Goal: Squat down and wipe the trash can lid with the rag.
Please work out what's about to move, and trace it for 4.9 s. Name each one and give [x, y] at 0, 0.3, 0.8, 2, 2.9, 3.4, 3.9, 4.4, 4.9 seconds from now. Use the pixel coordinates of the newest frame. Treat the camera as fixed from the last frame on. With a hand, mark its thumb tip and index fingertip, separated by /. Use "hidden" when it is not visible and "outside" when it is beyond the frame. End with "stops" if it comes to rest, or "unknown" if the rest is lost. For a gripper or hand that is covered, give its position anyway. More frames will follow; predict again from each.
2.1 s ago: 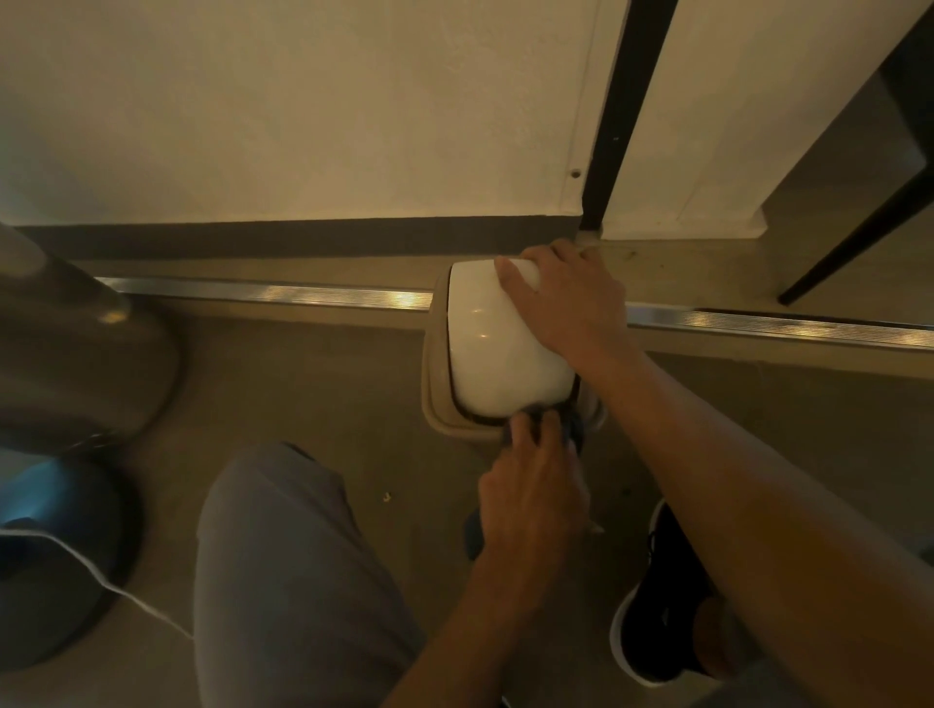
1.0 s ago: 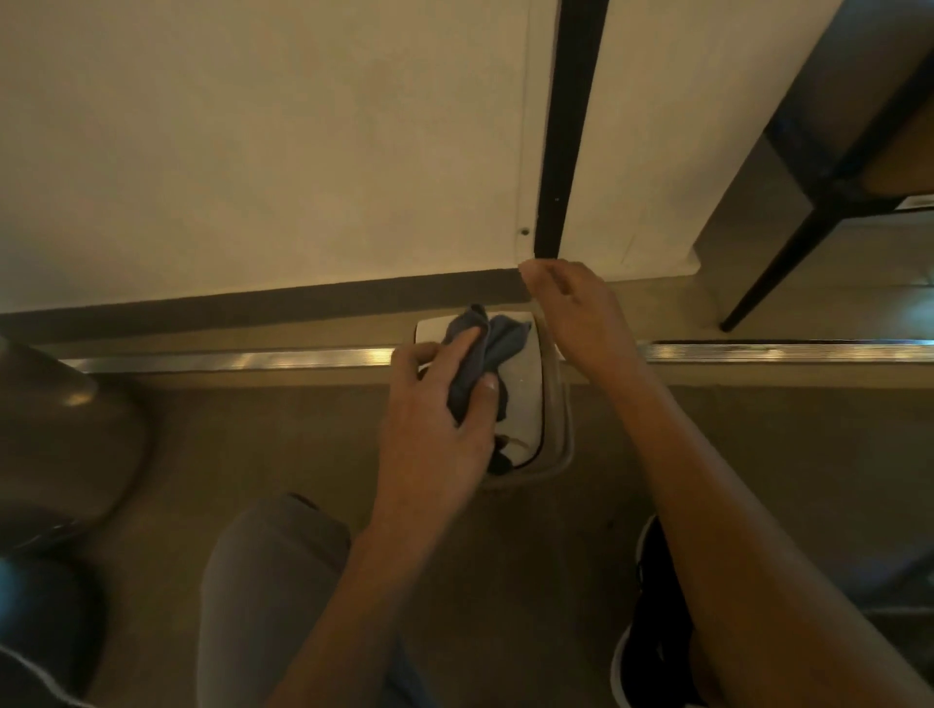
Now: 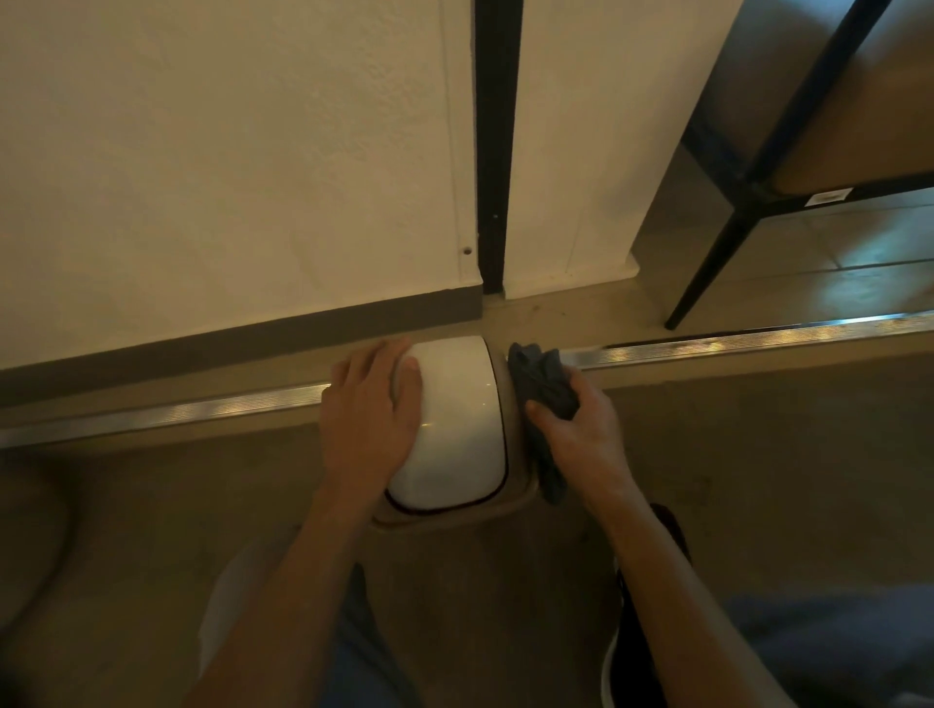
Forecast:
dark blue-grey rag: [541, 397] [536, 408] [510, 417] [476, 327] [448, 342] [393, 337] [401, 342] [395, 349] [427, 343]
left hand: [407, 360]/[405, 343] [405, 362]/[401, 345] [403, 365]/[397, 344] [407, 360]/[399, 338] [397, 361]/[392, 343] [393, 363]/[376, 346] [403, 358]/[362, 328] [403, 357]/[358, 321] [358, 375]/[350, 333]
right hand: [530, 401]/[541, 364] [514, 442]/[534, 394] [510, 464]/[518, 412] [487, 317]/[469, 329] [460, 333]/[444, 320] [395, 329]/[409, 350] [385, 333]/[398, 352] [394, 336]/[378, 340] [420, 375]/[393, 374]

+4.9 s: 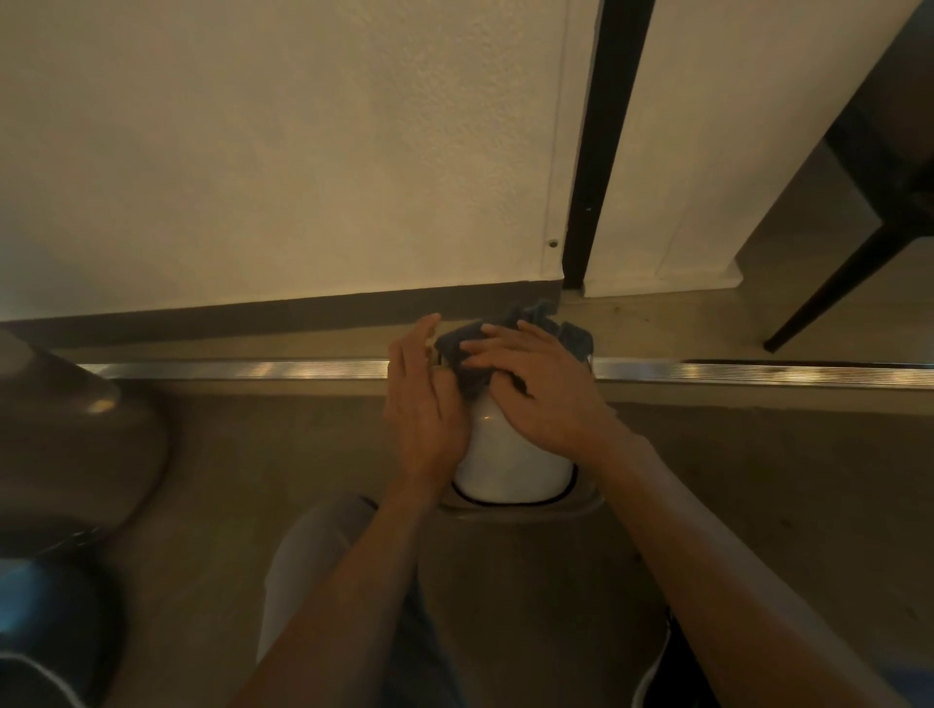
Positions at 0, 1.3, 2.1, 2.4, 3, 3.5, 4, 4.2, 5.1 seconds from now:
dark blue-grey rag: [504, 339] [494, 344] [533, 332] [458, 354] [511, 341] [514, 337] [511, 334] [476, 325] [498, 338]
left hand: [432, 363]/[429, 320] [478, 319]/[461, 333] [522, 320]/[530, 320] [443, 339]/[453, 322] [501, 330]/[498, 334] [506, 326]/[500, 335] [509, 330]/[498, 334] [465, 336]/[464, 336] [478, 322]/[477, 319]
right hand: [494, 371]/[465, 366] [554, 381]/[557, 339] [539, 366]/[540, 337] stops

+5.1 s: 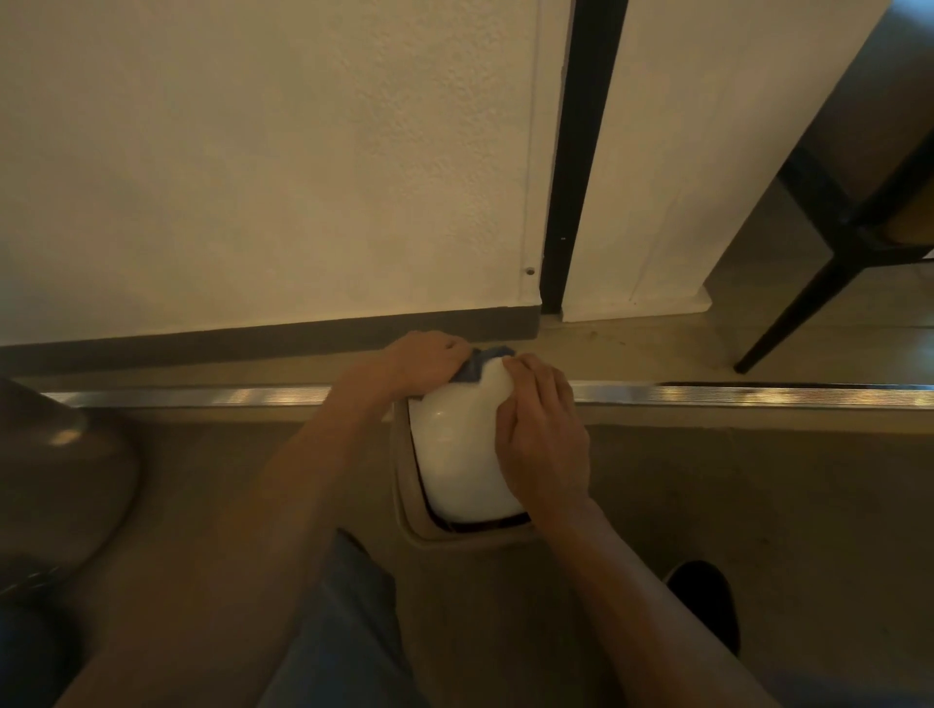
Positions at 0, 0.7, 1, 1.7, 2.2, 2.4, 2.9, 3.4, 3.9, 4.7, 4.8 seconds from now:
dark blue-grey rag: [479, 363] [428, 417] [455, 362] [452, 366] [462, 356] [413, 383] [447, 357] [461, 360] [468, 358] [432, 346] [442, 361]
left hand: [458, 349]/[458, 345] [432, 439]/[402, 396] [434, 349]/[440, 366] [439, 370]/[437, 372] [455, 353]/[449, 362] [444, 428]/[434, 388] [444, 380]/[444, 363] [446, 345]/[447, 361] [455, 341]/[450, 363] [426, 380]/[425, 367] [429, 355]/[427, 368]

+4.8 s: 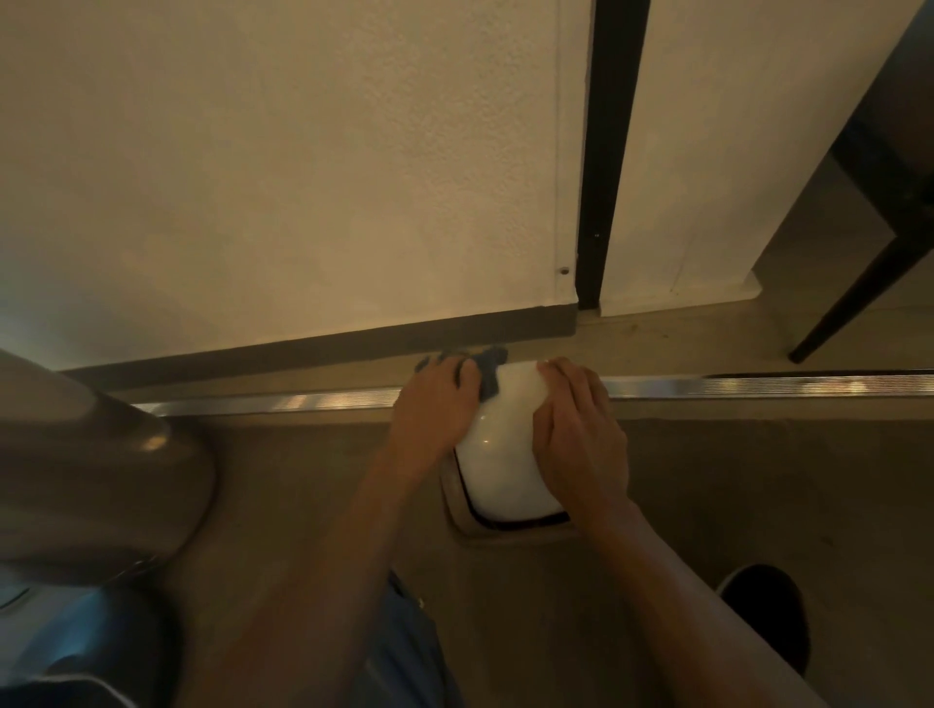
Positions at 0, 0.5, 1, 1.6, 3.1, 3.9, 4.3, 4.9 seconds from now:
dark blue-grey rag: [480, 368] [465, 408] [483, 398] [484, 391] [497, 375] [488, 398] [461, 385] [464, 389]
left hand: [468, 363]/[467, 374] [493, 466]/[480, 422] [484, 356]/[481, 369] [475, 355]/[468, 371] [506, 343]/[494, 368] [492, 391]/[480, 368] [454, 355]/[460, 355] [455, 355]/[452, 357]

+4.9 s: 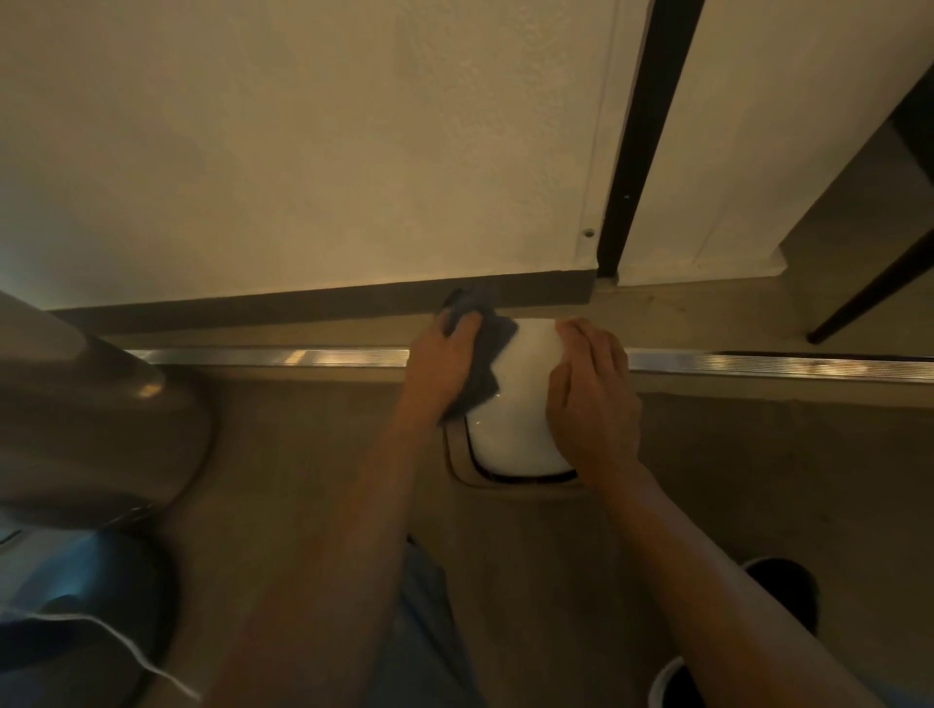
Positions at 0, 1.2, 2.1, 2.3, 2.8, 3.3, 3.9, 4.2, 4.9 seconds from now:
dark blue-grey rag: [480, 350] [524, 355] [535, 374] [551, 355] [575, 406] [573, 389] [574, 393] [568, 364] [571, 351]
left hand: [473, 313]/[468, 316] [515, 335]/[494, 319] [491, 323]/[484, 290] [495, 333]/[492, 291] [492, 334]/[495, 315] stops
right hand: [565, 359]/[569, 329] [593, 356]/[597, 321] [521, 326]/[536, 304] [562, 306]/[558, 306] [599, 396]/[621, 364] [593, 380]/[616, 349] [593, 383]/[612, 357] [596, 318]/[583, 329] [595, 305]/[577, 322]

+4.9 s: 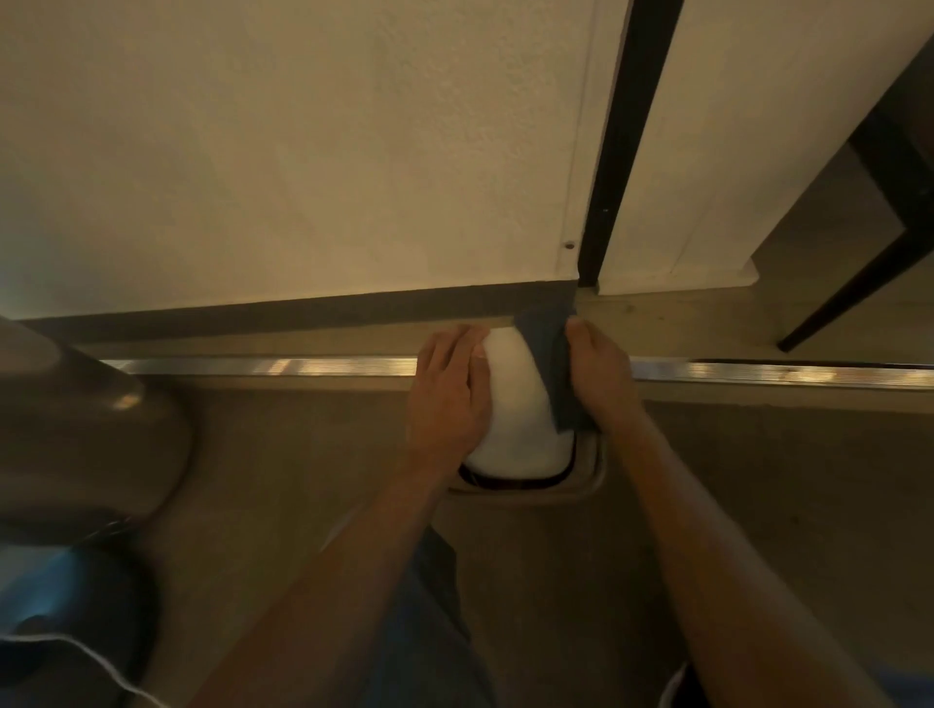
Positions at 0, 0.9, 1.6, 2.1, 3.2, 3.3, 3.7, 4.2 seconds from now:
dark blue-grey rag: [552, 362] [571, 392] [604, 407] [607, 429] [604, 470] [600, 489] [594, 477] [528, 500]
right hand: [574, 318]/[557, 333] [595, 373]/[575, 367] [602, 377]/[576, 389] [599, 398]/[578, 410] [602, 453]/[586, 445] [607, 452]/[593, 443] [612, 463]/[613, 448] [547, 499]/[554, 495]

